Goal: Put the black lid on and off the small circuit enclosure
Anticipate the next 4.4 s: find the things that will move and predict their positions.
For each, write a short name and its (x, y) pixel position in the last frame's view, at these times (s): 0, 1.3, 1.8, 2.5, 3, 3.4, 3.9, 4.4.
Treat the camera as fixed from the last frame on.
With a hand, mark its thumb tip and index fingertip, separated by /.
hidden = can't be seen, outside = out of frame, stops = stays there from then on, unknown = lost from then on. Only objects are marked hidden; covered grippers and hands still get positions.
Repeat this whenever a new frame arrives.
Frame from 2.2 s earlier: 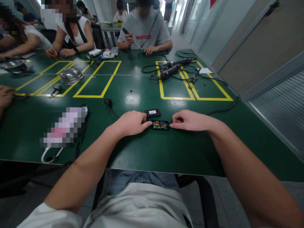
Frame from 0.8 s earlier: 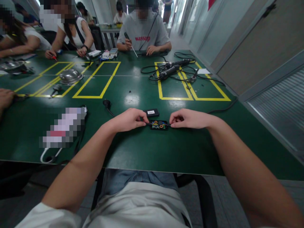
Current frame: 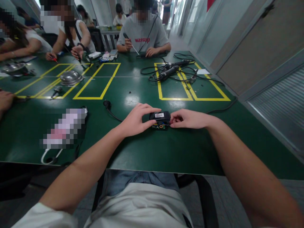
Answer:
black lid with white label: (160, 116) (152, 114) stops
left hand: (154, 121)/(160, 112) (148, 116)/(150, 108) (150, 123)/(138, 127) (147, 123)/(144, 125) (143, 123)/(146, 124) (144, 123)/(148, 124) (145, 124)/(150, 124) (149, 116)/(153, 111)

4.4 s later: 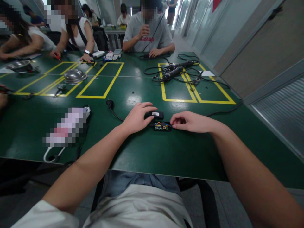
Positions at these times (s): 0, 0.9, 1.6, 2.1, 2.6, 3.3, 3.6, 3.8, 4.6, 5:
black lid with white label: (156, 115) (163, 124) (163, 125) (163, 125) (155, 114) (155, 114) (155, 114) (155, 114) (154, 115) (158, 118)
left hand: (152, 117)/(156, 111) (158, 130)/(165, 122) (158, 131)/(166, 123) (159, 130)/(165, 123) (150, 117)/(153, 110) (151, 124)/(143, 127) (151, 123)/(144, 126) (151, 123)/(144, 126) (150, 117)/(155, 113) (155, 125)/(155, 122)
right hand: (169, 129)/(171, 128) (170, 130)/(172, 128) (170, 130)/(171, 128) (171, 131)/(171, 128) (169, 129)/(172, 129) (167, 129)/(179, 129) (167, 127)/(180, 128) (167, 128)/(180, 129) (169, 130)/(176, 129) (169, 130)/(175, 129)

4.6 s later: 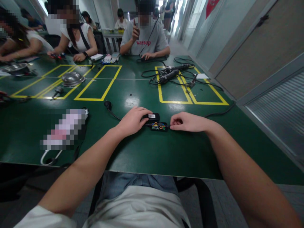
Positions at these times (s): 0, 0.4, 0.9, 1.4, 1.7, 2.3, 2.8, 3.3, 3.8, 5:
black lid with white label: (152, 117) (156, 120) (147, 113) (149, 116) (149, 116) (160, 125) stops
left hand: (148, 118)/(153, 115) (153, 127)/(153, 124) (141, 113)/(146, 107) (147, 116)/(148, 114) (148, 120)/(150, 116) (155, 128)/(162, 126) (156, 130)/(162, 125) stops

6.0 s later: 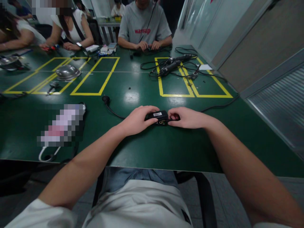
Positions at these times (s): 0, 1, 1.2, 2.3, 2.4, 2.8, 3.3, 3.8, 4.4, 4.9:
black lid with white label: (158, 115) (150, 111) (150, 111) (154, 110) (157, 115) (158, 119) (158, 119) (158, 119) (158, 119) (152, 111)
left hand: (155, 120)/(159, 113) (146, 118)/(139, 123) (147, 117)/(139, 122) (149, 114)/(155, 109) (152, 119)/(158, 114) (153, 123)/(158, 120) (153, 124)/(158, 120) (153, 124)/(159, 118) (153, 124)/(159, 118) (148, 114)/(150, 109)
right hand: (167, 125)/(170, 123) (166, 123)/(179, 122) (166, 122)/(179, 123) (165, 123)/(166, 123) (166, 124)/(167, 123) (166, 124)/(167, 123) (167, 125)/(168, 122) (162, 120)/(164, 120) (161, 121)/(163, 120) (163, 115)/(169, 121)

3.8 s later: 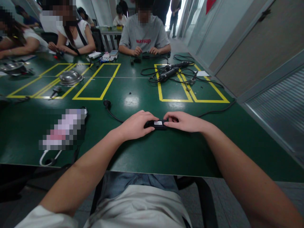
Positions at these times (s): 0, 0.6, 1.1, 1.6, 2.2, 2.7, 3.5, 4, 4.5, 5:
black lid with white label: (158, 124) (158, 124) (153, 115) (154, 116) (154, 116) (154, 116) (152, 113) (159, 119) (159, 119) (152, 116)
left hand: (153, 128)/(159, 122) (153, 128)/(159, 122) (148, 119)/(151, 113) (147, 123)/(142, 126) (147, 124)/(140, 129) (146, 122)/(139, 126) (150, 117)/(151, 115) (152, 123)/(158, 118) (154, 121)/(157, 117) (147, 118)/(140, 122)
right hand: (162, 124)/(164, 124) (161, 126)/(163, 124) (163, 119)/(169, 125) (162, 126)/(173, 128) (163, 126)/(174, 128) (164, 127)/(173, 129) (166, 126)/(166, 126) (168, 129)/(167, 127) (166, 129)/(167, 126) (163, 124)/(175, 128)

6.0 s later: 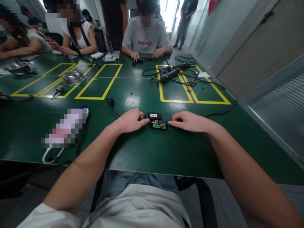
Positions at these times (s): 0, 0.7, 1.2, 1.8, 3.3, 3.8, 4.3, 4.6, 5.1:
left hand: (148, 120)/(139, 125) (148, 119)/(139, 123) (146, 120)/(143, 123) (145, 122)/(147, 123) (142, 115)/(145, 117) stops
right hand: (165, 124)/(177, 128) (164, 125)/(177, 128) (165, 125)/(168, 127) (164, 124)/(166, 125) (164, 117)/(160, 119) stops

